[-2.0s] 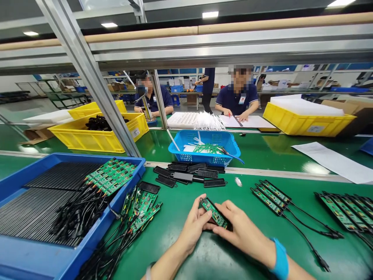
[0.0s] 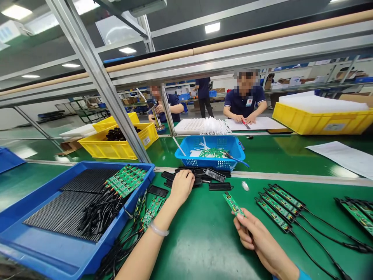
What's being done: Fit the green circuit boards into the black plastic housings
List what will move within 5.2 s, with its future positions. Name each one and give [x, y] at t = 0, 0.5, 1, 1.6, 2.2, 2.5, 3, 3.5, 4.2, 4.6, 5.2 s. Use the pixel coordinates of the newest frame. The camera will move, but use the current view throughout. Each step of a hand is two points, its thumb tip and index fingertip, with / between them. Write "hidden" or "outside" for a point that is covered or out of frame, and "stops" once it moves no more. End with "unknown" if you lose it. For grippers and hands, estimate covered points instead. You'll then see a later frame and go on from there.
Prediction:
green circuit board with cable: [233, 205] [230, 208] [221, 212] [217, 212] [219, 220] [215, 216] [212, 212] [213, 215] [222, 248] [222, 249] [218, 224]
black plastic housing: [192, 180] [199, 202] [209, 208] [216, 215] [219, 220] [215, 217] [212, 214] [213, 216] [223, 250] [223, 251] [219, 225]
left hand: [194, 182]/[195, 181] [199, 209]/[195, 196] [215, 214]/[210, 200] [211, 208]/[207, 192] [222, 217]/[207, 195] [218, 212]/[206, 197] [214, 209]/[205, 196] [215, 212]/[205, 196] [228, 243]/[231, 221] [229, 244]/[232, 224] [221, 218]/[216, 206]
right hand: [237, 212]/[236, 222] [233, 221]/[229, 215] [230, 225]/[228, 216] [231, 227]/[224, 214] [222, 227]/[214, 223] [221, 231]/[217, 219] [226, 226]/[233, 244] [226, 227]/[224, 233] [227, 231]/[218, 224] [227, 233]/[222, 234] [245, 183]/[246, 189]

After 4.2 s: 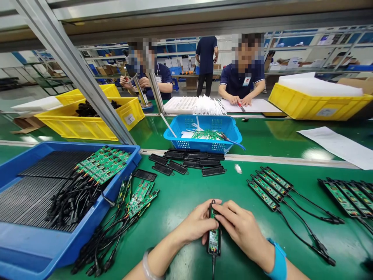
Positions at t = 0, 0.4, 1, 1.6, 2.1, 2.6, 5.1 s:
green circuit board with cable: [214, 231] [214, 232] [210, 208] [214, 213] [249, 197] [251, 196] hidden
black plastic housing: [214, 233] [214, 233] [211, 210] [214, 214] [248, 199] [251, 197] hidden
left hand: [220, 226]/[223, 204] [221, 227]/[224, 207] [214, 203]/[208, 190] [211, 196]/[207, 201] [211, 197]/[216, 196] [215, 201]/[218, 199] unknown
right hand: [220, 215]/[210, 208] [220, 217]/[213, 217] [238, 166]/[238, 173] [219, 229]/[213, 205] [261, 212]/[253, 196] [258, 205]/[264, 186] [279, 183]/[277, 172]

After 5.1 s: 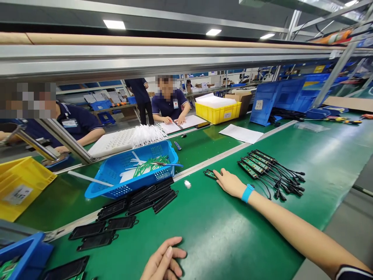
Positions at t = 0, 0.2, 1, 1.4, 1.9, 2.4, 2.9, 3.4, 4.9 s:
green circuit board in black housing with cable: [213, 176] [228, 165] hidden hidden hidden hidden hidden hidden hidden
green circuit board with cable: hidden hidden hidden outside [152, 257] [158, 240] [152, 248] [147, 250] [142, 254]
black plastic housing: [121, 222] [121, 222] [121, 222] [121, 222] [117, 229] [130, 239] [155, 243] [160, 243] [150, 251]
right hand: [217, 181]/[214, 172] [233, 169]/[230, 164] [197, 200]/[194, 189] [175, 251]/[172, 248] [169, 244]/[169, 255] [173, 243]/[168, 229] [178, 244]/[172, 232] [177, 241]/[169, 234] [172, 248]/[182, 262]

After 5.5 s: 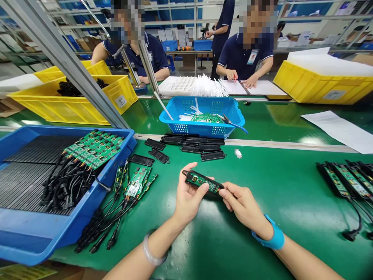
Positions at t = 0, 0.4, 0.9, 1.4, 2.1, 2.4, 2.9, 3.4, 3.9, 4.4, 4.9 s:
green circuit board with cable: [205, 184] [212, 210] [213, 210] [207, 189] [256, 175] [282, 179] stops
black plastic housing: [205, 185] [213, 212] [213, 211] [208, 190] [256, 177] [282, 180] stops
green circuit board with cable: hidden hidden hidden hidden hidden hidden [134, 184] [207, 193] [226, 174] [217, 177] [210, 179]
black plastic housing: [159, 156] [159, 156] [159, 156] [159, 156] [157, 157] [165, 161] [196, 175] [198, 174] [201, 169] [206, 183] [210, 181]
black plastic housing: [141, 160] [141, 160] [141, 160] [141, 160] [141, 160] [148, 162] [176, 169] stops
left hand: [209, 183]/[196, 164] [217, 209]/[220, 180] [218, 210]/[223, 183] [214, 188]/[205, 171] [170, 159]/[156, 145] [185, 159]/[170, 151] [132, 189]/[131, 178] [201, 178]/[199, 169] [205, 177]/[205, 162] [206, 175]/[208, 168] [208, 178]/[199, 163]
right hand: [220, 190]/[222, 202] [218, 195]/[210, 189] [219, 198]/[215, 199] [241, 152]/[242, 157] [259, 179]/[253, 167] [228, 185]/[222, 168] [215, 204]/[207, 193] [218, 195]/[206, 183] [237, 182]/[229, 175] [228, 187]/[221, 176] [221, 193]/[216, 180]

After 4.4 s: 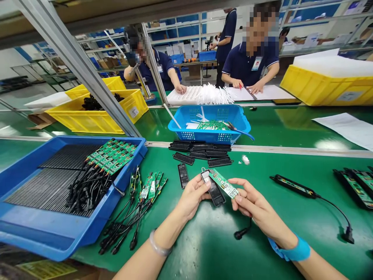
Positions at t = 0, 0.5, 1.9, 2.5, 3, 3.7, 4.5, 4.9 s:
green circuit board with cable: [224, 184] [217, 185] [215, 190] [211, 186] [213, 186] [212, 190] [221, 214] [220, 209]
black plastic housing: [213, 189] [217, 187] [215, 192] [211, 188] [212, 189] [212, 192] [221, 216] [220, 210]
left hand: [213, 181]/[215, 174] [215, 185]/[206, 169] [222, 190]/[208, 172] [216, 184]/[201, 167] [216, 185]/[201, 170] [218, 188]/[207, 170] [222, 216]/[228, 189] [225, 209]/[226, 188]
right hand: [235, 193]/[228, 182] [229, 199]/[224, 187] [224, 198]/[219, 185] [221, 203]/[227, 205] [226, 200]/[227, 212] [223, 203]/[229, 213] [228, 205]/[222, 204] [229, 192]/[230, 197]

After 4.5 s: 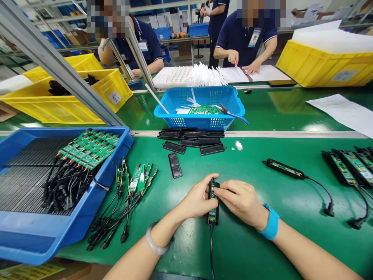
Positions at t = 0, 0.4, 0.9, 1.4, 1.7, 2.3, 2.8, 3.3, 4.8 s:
green circuit board with cable: [213, 202] [211, 197] [210, 183] [261, 176] [273, 170] [281, 158] stops
black plastic housing: [213, 204] [212, 198] [210, 185] [260, 178] [272, 171] [281, 159] stops
green circuit board with cable: hidden hidden hidden hidden hidden hidden [126, 185] [200, 176] [208, 178]
black plastic housing: [175, 165] [175, 165] [175, 165] [175, 165] [175, 165] [175, 165] [175, 165] [175, 165] [208, 179]
left hand: [214, 203]/[221, 177] [217, 197]/[218, 175] [215, 179]/[204, 164] [224, 189]/[212, 165] [220, 194]/[219, 173] [130, 197]/[133, 192] [125, 183]/[125, 189] [170, 180]/[178, 170] [210, 177]/[191, 154]
right hand: [220, 192]/[214, 192] [221, 179]/[222, 184] [229, 157]/[228, 158] [269, 184]/[262, 171] [283, 180]/[274, 169] [246, 168]/[242, 157] [213, 196]/[205, 193] [230, 188]/[206, 185] [219, 189]/[217, 173]

